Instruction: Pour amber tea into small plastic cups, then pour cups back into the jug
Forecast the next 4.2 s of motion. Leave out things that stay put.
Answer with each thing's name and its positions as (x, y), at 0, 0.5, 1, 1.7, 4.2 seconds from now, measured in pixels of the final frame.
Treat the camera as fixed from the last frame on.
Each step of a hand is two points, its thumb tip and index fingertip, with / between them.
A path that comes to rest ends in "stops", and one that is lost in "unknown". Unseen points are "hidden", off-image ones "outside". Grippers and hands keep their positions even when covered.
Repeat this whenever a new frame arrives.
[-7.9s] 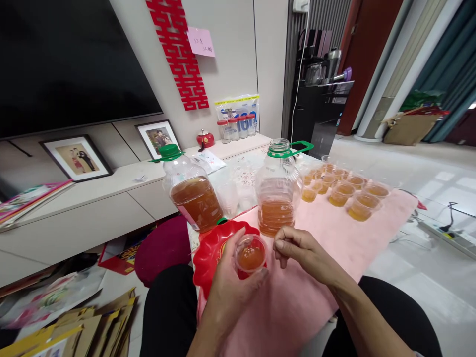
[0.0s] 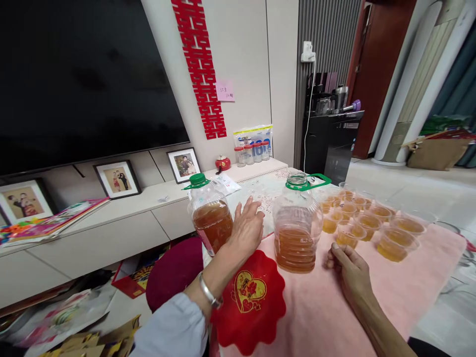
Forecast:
small clear plastic cup: hidden hidden hidden (255, 205) (245, 277)
left hand: (256, 227)/(262, 220) (268, 224)/(266, 218) (268, 226)/(265, 217) (267, 222)/(264, 217) (247, 290)/(252, 271)
right hand: (330, 242)/(331, 255) (328, 243)/(329, 256) (328, 242)/(329, 255) (326, 243)/(329, 255) (320, 245)/(317, 236)

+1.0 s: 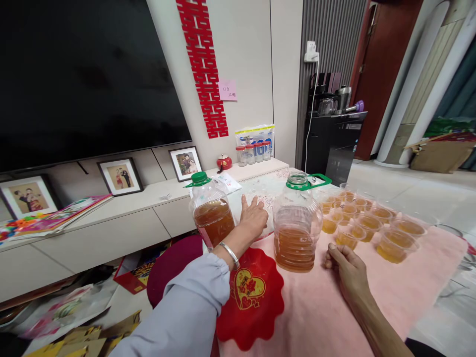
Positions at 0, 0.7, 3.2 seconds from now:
small clear plastic cup: hidden (256, 204) (245, 274)
left hand: (268, 225)/(266, 216) (268, 221)/(264, 216) (246, 287)/(251, 268)
right hand: (328, 242)/(328, 255) (326, 243)/(328, 255) (319, 244)/(317, 236)

